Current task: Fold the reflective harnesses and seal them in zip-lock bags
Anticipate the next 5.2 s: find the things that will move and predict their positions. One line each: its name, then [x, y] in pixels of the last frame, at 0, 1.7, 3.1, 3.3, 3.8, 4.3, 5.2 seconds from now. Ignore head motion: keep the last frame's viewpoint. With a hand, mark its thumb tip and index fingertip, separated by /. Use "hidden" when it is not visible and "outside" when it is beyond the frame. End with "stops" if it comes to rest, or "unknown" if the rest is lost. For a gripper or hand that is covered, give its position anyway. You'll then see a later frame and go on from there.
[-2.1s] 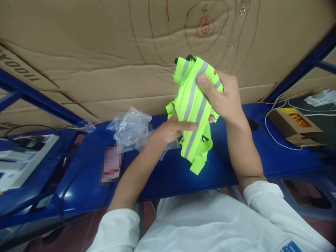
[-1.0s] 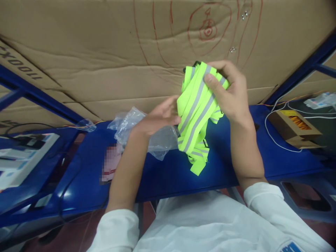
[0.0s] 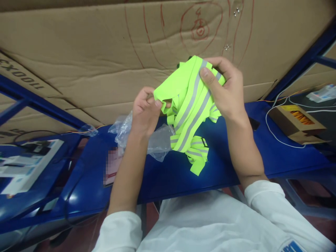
neon yellow reflective harness: [191, 98] [181, 110] [176, 112] [181, 112] [179, 110] [176, 113] [176, 105]
left hand: [160, 100]/[156, 97] [198, 124]/[197, 116] [188, 128]/[191, 127] [192, 127]/[194, 124] [186, 132]/[187, 126] [183, 139]/[185, 121] [188, 123]/[189, 119]
right hand: [199, 69]/[198, 67] [184, 82]/[186, 81] [170, 118]/[167, 92] [172, 108]/[173, 94] [173, 96]/[176, 96] [176, 90]/[174, 91] [169, 110]/[169, 89]

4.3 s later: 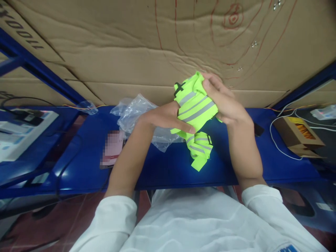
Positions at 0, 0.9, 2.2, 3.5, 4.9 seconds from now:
neon yellow reflective harness: [194, 104] [195, 95] [209, 76] [199, 80] hidden
clear zip-lock bag: [166, 137] [166, 137] [166, 137] [166, 137] [181, 117]
left hand: [197, 132]/[199, 114] [207, 115]/[204, 113] [199, 92]/[186, 90] unknown
right hand: [202, 78]/[196, 80] [186, 99]/[189, 77] [201, 79]/[209, 51] [206, 66]/[192, 67] unknown

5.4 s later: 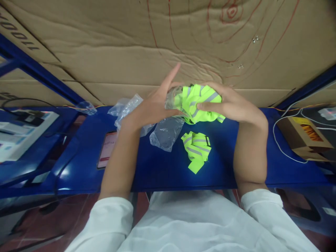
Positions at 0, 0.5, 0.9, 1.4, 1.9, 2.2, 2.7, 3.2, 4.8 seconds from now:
neon yellow reflective harness: [200, 100] [203, 115] [205, 115] [204, 115] [199, 107] [197, 107] [189, 106] [192, 115] [191, 124]
clear zip-lock bag: [179, 118] [179, 118] [182, 115] [184, 117] [187, 108] [187, 108] [183, 106] [186, 117] [184, 120]
right hand: [194, 109]/[190, 93] [196, 118]/[196, 103] [198, 119]/[198, 103] [196, 120]/[196, 107] [196, 103]/[195, 102] [194, 106]/[197, 102] [184, 102]/[191, 96] [186, 111]/[188, 106] [193, 110]/[192, 114]

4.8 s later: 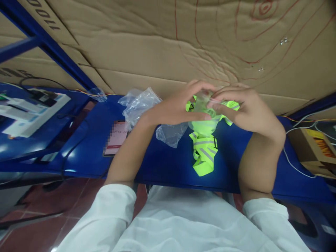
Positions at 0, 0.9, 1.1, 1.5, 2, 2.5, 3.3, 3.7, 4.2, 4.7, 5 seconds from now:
neon yellow reflective harness: [205, 122] [195, 126] [196, 126] [195, 126] [200, 126] [188, 121] [201, 115] [196, 107] [195, 111] [191, 108] [195, 112]
clear zip-lock bag: [205, 117] [195, 121] [196, 121] [195, 121] [201, 122] [190, 118] [204, 109] [199, 99] [197, 106] [194, 103] [196, 109]
left hand: [210, 119]/[215, 91] [137, 124]/[144, 119] [121, 137]/[127, 128] [120, 137]/[123, 141] [201, 112]/[203, 108] [188, 111]/[189, 111] [196, 93]/[195, 89] [195, 81]/[194, 71] [200, 92]/[199, 88] [198, 86]/[195, 82] [189, 98]/[187, 93]
right hand: [210, 108]/[207, 112] [204, 122]/[206, 124] [205, 122]/[207, 124] [206, 120]/[204, 124] [215, 110]/[213, 111] [209, 118]/[204, 112] [233, 97]/[239, 80] [225, 95]/[223, 92] [217, 97]/[213, 98] [218, 97]/[214, 97] [217, 101]/[217, 105]

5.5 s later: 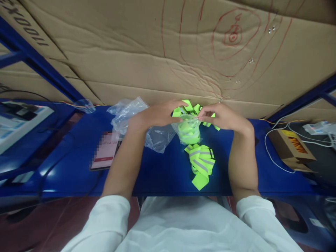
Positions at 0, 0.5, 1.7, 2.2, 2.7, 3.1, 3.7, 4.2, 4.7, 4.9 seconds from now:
left hand: [185, 121]/[188, 108] [187, 125]/[188, 114] [187, 119]/[189, 123] [191, 117]/[192, 120] [183, 117]/[185, 119] [179, 119]/[180, 120] [189, 116]/[189, 121] [190, 115]/[190, 118] stops

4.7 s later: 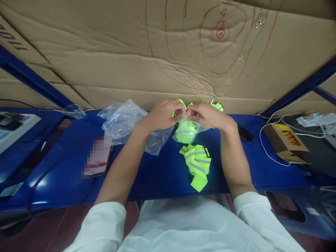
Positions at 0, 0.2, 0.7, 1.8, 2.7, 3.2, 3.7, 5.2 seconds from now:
neon yellow reflective harness: [186, 130] [185, 132] [182, 131] [180, 122] [223, 118] [226, 122] [221, 127] [221, 127]
clear zip-lock bag: [187, 128] [186, 130] [184, 129] [180, 121] [222, 114] [225, 120] [218, 126] [218, 126]
neon yellow reflective harness: [197, 163] [197, 163] [197, 163] [197, 163] [197, 163] [197, 163] [200, 169] [183, 144]
left hand: [183, 115]/[184, 116] [183, 116]/[184, 118] [183, 117]/[182, 119] [174, 108]/[171, 111] [170, 120]/[168, 119] [174, 126]/[172, 123] [192, 172]/[209, 153] [167, 133]/[179, 128]
right hand: [187, 119]/[189, 120] [188, 122]/[188, 121] [188, 122]/[188, 121] [187, 115]/[190, 115] [237, 99]/[232, 98] [222, 104]/[221, 102] [204, 113]/[200, 109] [194, 145]/[200, 125]

